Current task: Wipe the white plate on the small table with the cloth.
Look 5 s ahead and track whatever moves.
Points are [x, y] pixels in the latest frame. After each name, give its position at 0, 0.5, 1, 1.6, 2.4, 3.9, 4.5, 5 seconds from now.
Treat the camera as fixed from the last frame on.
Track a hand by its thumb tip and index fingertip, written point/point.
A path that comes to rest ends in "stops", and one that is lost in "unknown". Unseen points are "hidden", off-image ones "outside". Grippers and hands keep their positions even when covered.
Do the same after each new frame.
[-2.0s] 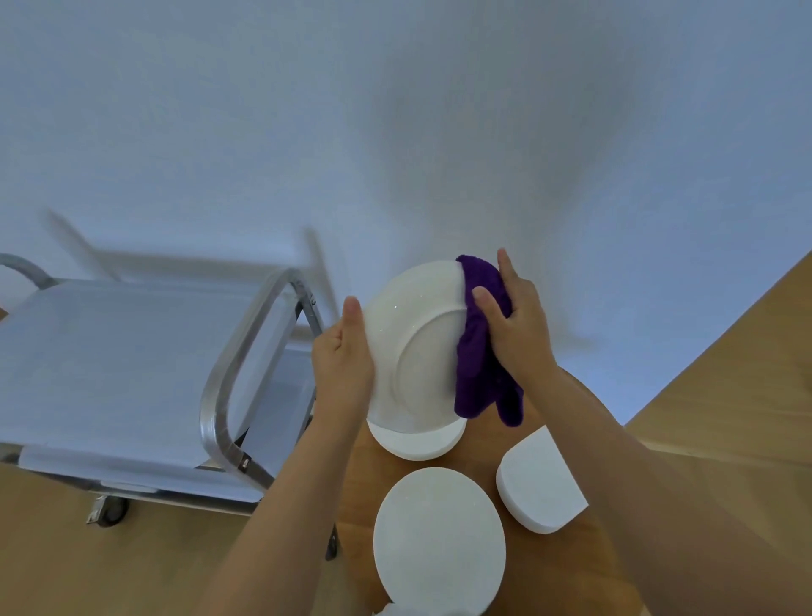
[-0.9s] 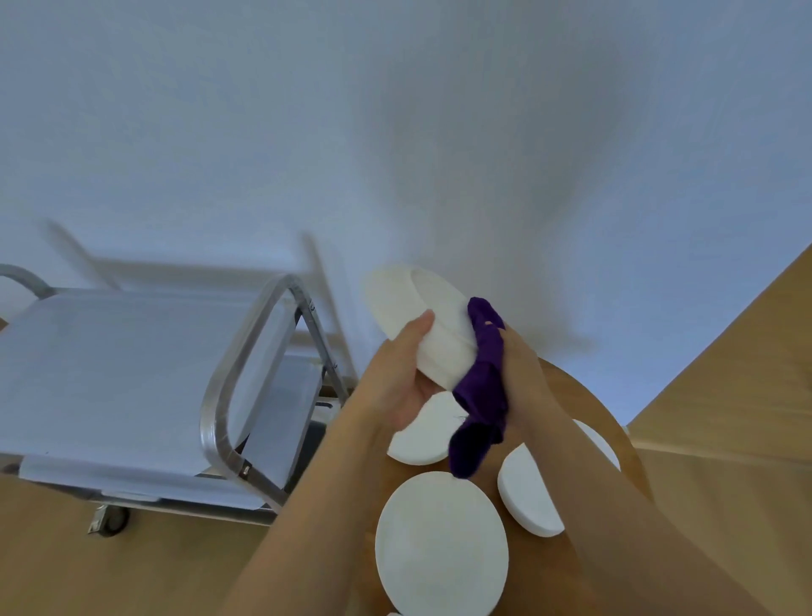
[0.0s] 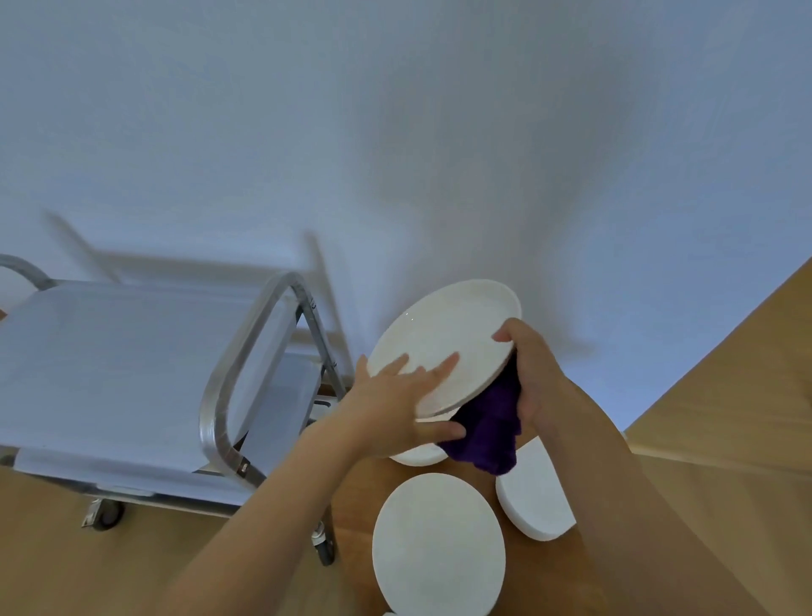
purple cloth: [488, 422] [489, 422] [463, 348] [444, 362] [457, 385] [479, 490] [462, 487] [437, 460]
round white plate: [444, 348] [422, 336] [433, 343] [472, 356] [454, 400] [433, 556] stops
left hand: [463, 422]/[460, 349] [349, 328]/[380, 324] [378, 316]/[403, 316] [403, 321]/[429, 322] [399, 357]/[421, 362] [386, 531]/[377, 541] [388, 485]/[367, 496] [383, 422]/[360, 416]
right hand: [482, 340]/[467, 344] [487, 334]/[486, 342] [453, 324]/[487, 278] [408, 356]/[409, 308] [428, 367]/[438, 333] [471, 455]/[477, 437] [450, 455]/[455, 441] [432, 432]/[438, 419]

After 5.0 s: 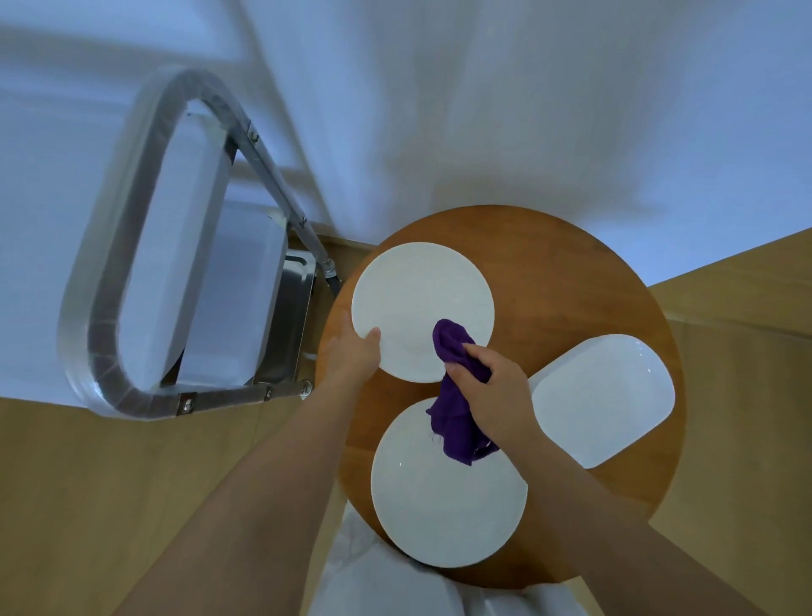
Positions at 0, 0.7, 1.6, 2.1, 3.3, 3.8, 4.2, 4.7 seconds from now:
purple cloth: [457, 396] [463, 372] [551, 317] [465, 420] [510, 427] [559, 359] [463, 444] [747, 501]
round white plate: [422, 311] [420, 307] [556, 392] [517, 359] [500, 338] [562, 390] [508, 347] [557, 358]
left hand: [378, 323]/[346, 308] [367, 300]/[366, 297] [474, 384]/[488, 332] [395, 334]/[475, 328] [358, 269]/[406, 291] [474, 302]/[511, 349] [397, 245]/[415, 285] [362, 290]/[353, 297]
right hand: [452, 360]/[459, 336] [465, 330]/[466, 316] [515, 291]/[564, 228] [423, 425]/[389, 323] [493, 476]/[463, 391] [522, 354]/[538, 225] [441, 512]/[421, 422] [744, 415]/[727, 380]

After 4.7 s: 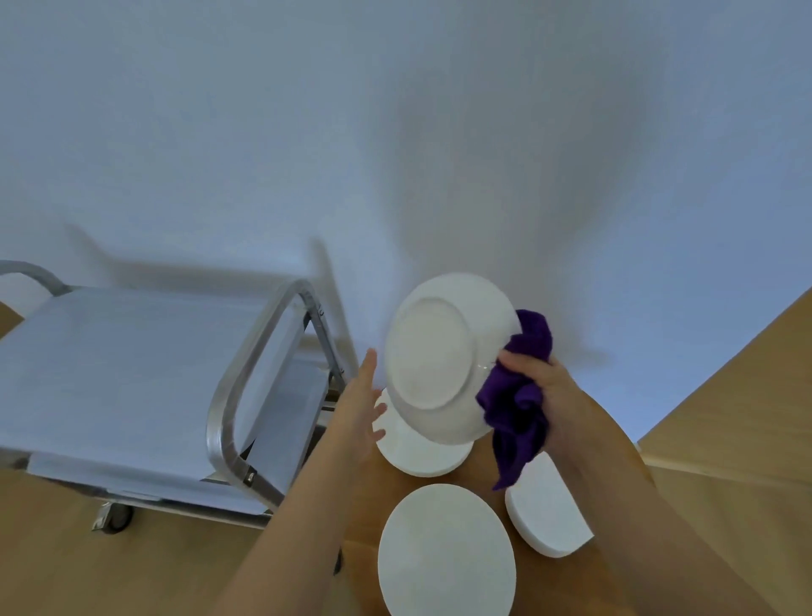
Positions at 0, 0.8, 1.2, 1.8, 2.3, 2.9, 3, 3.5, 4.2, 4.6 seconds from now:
purple cloth: [518, 396] [451, 320] [437, 346] [503, 336] [539, 368] [516, 378] [519, 382] [489, 385] [495, 400] [511, 403]
round white plate: [450, 358] [435, 372] [437, 378] [443, 350] [454, 350] [456, 387] [455, 383] [443, 348] [456, 344] [456, 352]
left hand: [377, 345]/[373, 375] [397, 314]/[390, 360] [394, 315]/[393, 367] [359, 305]/[390, 334] [383, 307]/[423, 311] [407, 328]/[426, 333] [409, 325]/[424, 329] [475, 355]/[493, 368] [478, 343]/[490, 353] [487, 396]/[486, 366]
right hand: [498, 355]/[496, 348] [423, 320]/[446, 275] [409, 301]/[414, 294] [499, 285]/[504, 291] [515, 309]/[513, 318] [492, 340]/[505, 367] [496, 342]/[509, 367] [474, 330]/[462, 351] [494, 342]/[472, 355] [486, 332]/[472, 361]

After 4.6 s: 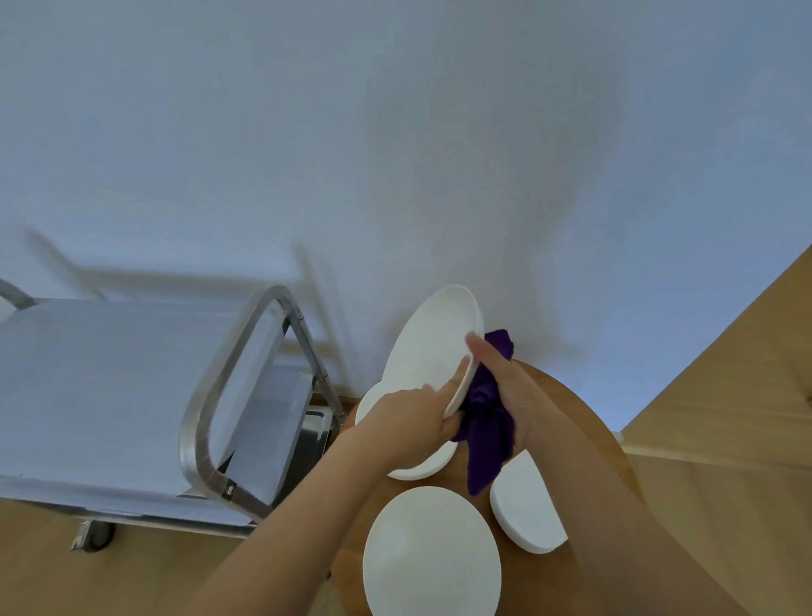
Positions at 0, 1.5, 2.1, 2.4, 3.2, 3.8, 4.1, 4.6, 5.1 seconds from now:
purple cloth: [487, 409] [405, 379] [468, 403] [427, 475] [478, 532] [467, 540] [466, 538] [448, 493] [442, 465]
round white plate: [431, 358] [429, 383] [438, 448] [422, 459] [428, 553] [432, 567] stops
round white plate: [403, 429] [403, 429] [403, 429] [403, 429] [403, 429] [403, 429] [403, 429] [403, 429] [375, 363]
left hand: [464, 402]/[463, 371] [358, 344]/[395, 348] [379, 395]/[404, 400] [363, 418]/[404, 432] [376, 525]/[372, 540] [379, 562]/[367, 568] [382, 545]/[354, 556] [380, 441]/[363, 434] [369, 427]/[364, 418]
right hand: [458, 338]/[448, 366] [370, 395]/[362, 358] [442, 413]/[439, 379] [413, 498]/[401, 477] [471, 517]/[467, 509] [459, 526]/[459, 509] [459, 521]/[458, 507] [448, 472]/[443, 477] [442, 445]/[439, 451]

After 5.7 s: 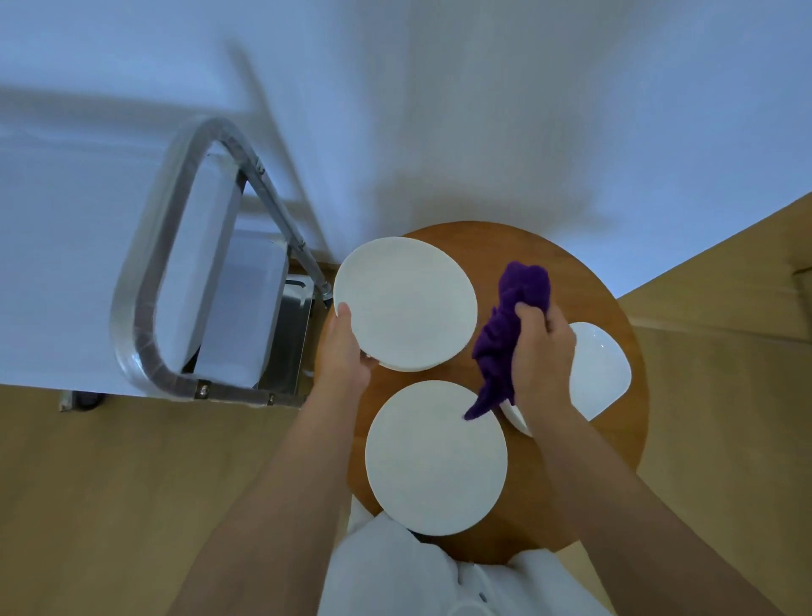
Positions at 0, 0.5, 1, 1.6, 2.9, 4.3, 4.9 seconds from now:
purple cloth: [507, 333] [419, 299] [442, 273] [495, 317] [478, 285] [595, 421] [470, 150]
round white plate: [405, 302] [472, 328] [473, 346] [441, 290] [522, 309] [451, 285] [453, 283]
left hand: [346, 300]/[359, 308] [373, 280]/[424, 284] [368, 292]/[423, 283] [336, 256]/[381, 250] [426, 239]/[469, 250] [298, 237]/[346, 254] [322, 172]/[370, 271]
right hand: [516, 303]/[508, 307] [398, 322]/[377, 288] [434, 327]/[414, 271] [465, 339]/[462, 284] [435, 273]/[442, 213] [552, 333]/[537, 299] [363, 178]/[349, 97]

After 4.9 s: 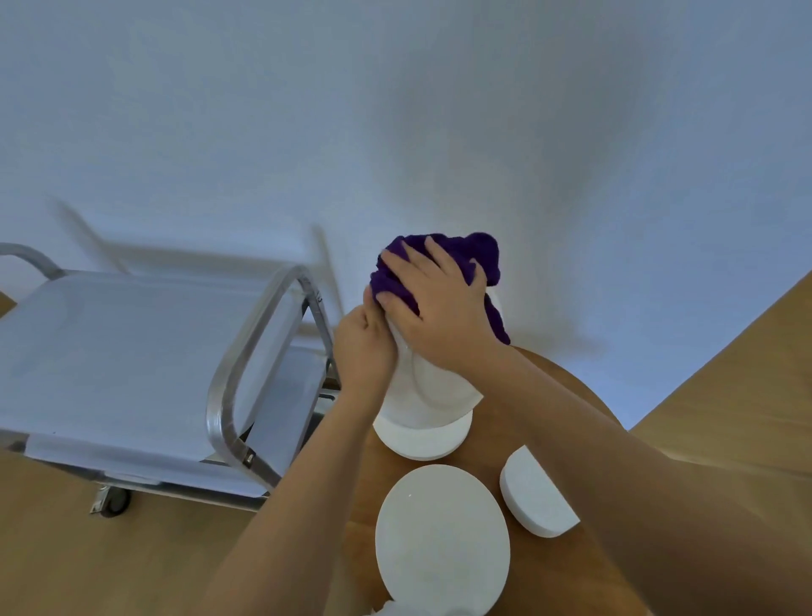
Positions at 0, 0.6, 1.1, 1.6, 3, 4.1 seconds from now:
purple cloth: [441, 273] [503, 325] [520, 340] [515, 354] [498, 406] [529, 514]
round white plate: [435, 340] [428, 305] [433, 296] [436, 308] [448, 333] [433, 514]
left hand: [368, 282]/[389, 334] [331, 259]/[359, 305] [338, 271]/[390, 268] [404, 274]/[428, 271] [469, 383]/[491, 334] [369, 501]/[374, 520]
right hand: [387, 283]/[384, 251] [495, 248]/[488, 256] [495, 275]/[490, 273] [498, 291]/[496, 312] [477, 322]/[469, 341] [498, 478]/[514, 483]

